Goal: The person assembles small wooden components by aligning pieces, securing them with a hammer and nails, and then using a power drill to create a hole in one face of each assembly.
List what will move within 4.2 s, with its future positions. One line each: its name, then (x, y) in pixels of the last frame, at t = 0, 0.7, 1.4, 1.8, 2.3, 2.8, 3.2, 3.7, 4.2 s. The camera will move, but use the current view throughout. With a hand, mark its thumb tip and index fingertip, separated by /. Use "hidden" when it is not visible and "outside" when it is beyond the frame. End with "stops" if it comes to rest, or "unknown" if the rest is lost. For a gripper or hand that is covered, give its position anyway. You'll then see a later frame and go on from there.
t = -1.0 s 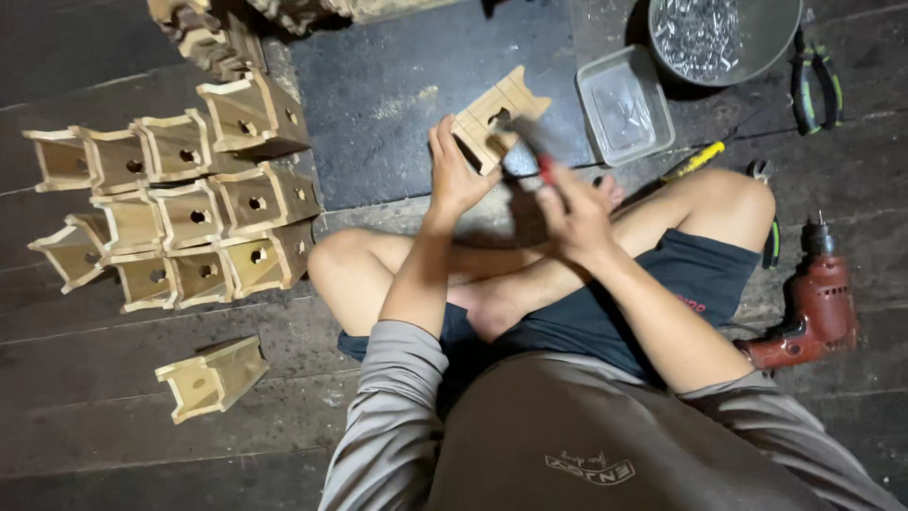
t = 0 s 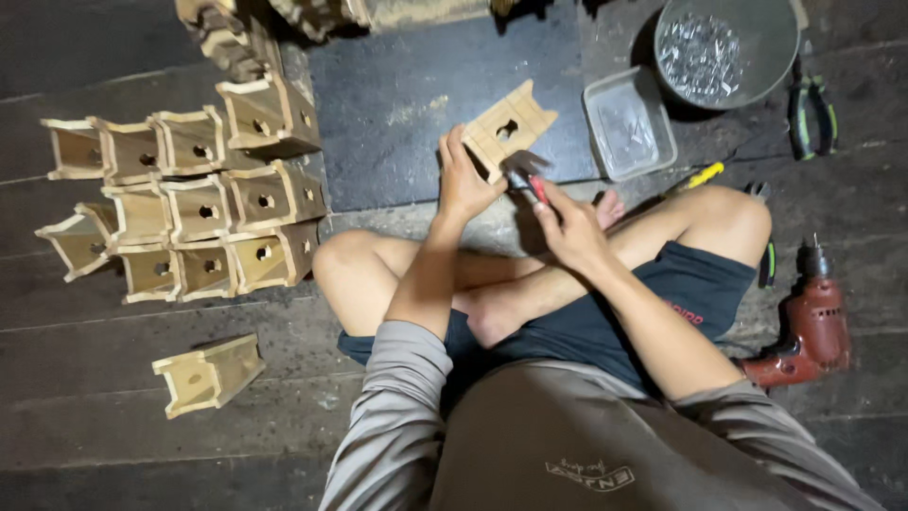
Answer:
claw hammer with red and black handle: (533, 185) (819, 249) (700, 398) (700, 398) (700, 398) (700, 398) (700, 398) (700, 398) hidden
left hand: (501, 182)/(462, 124) (527, 175)/(481, 101) (517, 170)/(499, 105) (520, 164)/(499, 104) (520, 167)/(500, 106) (516, 168)/(500, 105) (508, 151)/(504, 104) (534, 167)/(527, 131) (523, 151)/(521, 155)
right hand: (539, 205)/(534, 181) (798, 263)/(827, 243) (619, 148)/(642, 145) (614, 162)/(623, 157) (545, 154)/(522, 150) (540, 150)/(535, 149) (519, 152)/(518, 152) (675, 165)/(676, 146) (730, 314)/(709, 303)

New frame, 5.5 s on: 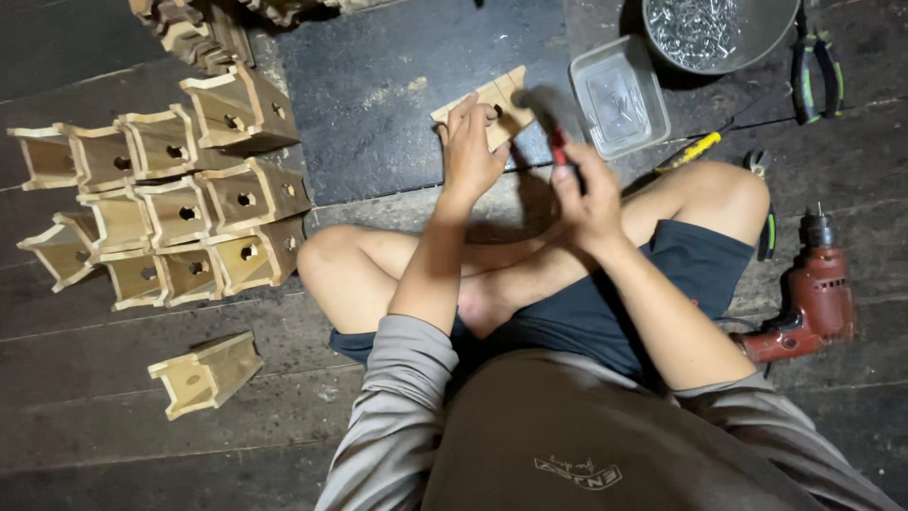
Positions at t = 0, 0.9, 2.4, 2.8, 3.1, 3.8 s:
wooden assembly with keyhole cutout: (490, 112) (492, 112) (493, 136) (500, 127) stops
claw hammer with red and black handle: (558, 141) (533, 154) hidden (711, 361) stops
left hand: (507, 148)/(494, 120) (505, 150)/(496, 120) (483, 192)/(470, 127) (480, 181)/(476, 130) (483, 181)/(475, 130) (487, 180)/(481, 130)
right hand: (559, 168)/(562, 145) (543, 178)/(535, 154) (750, 170)/(761, 156) (627, 114)/(628, 119) (620, 105)/(627, 92) (502, 166)/(492, 160)

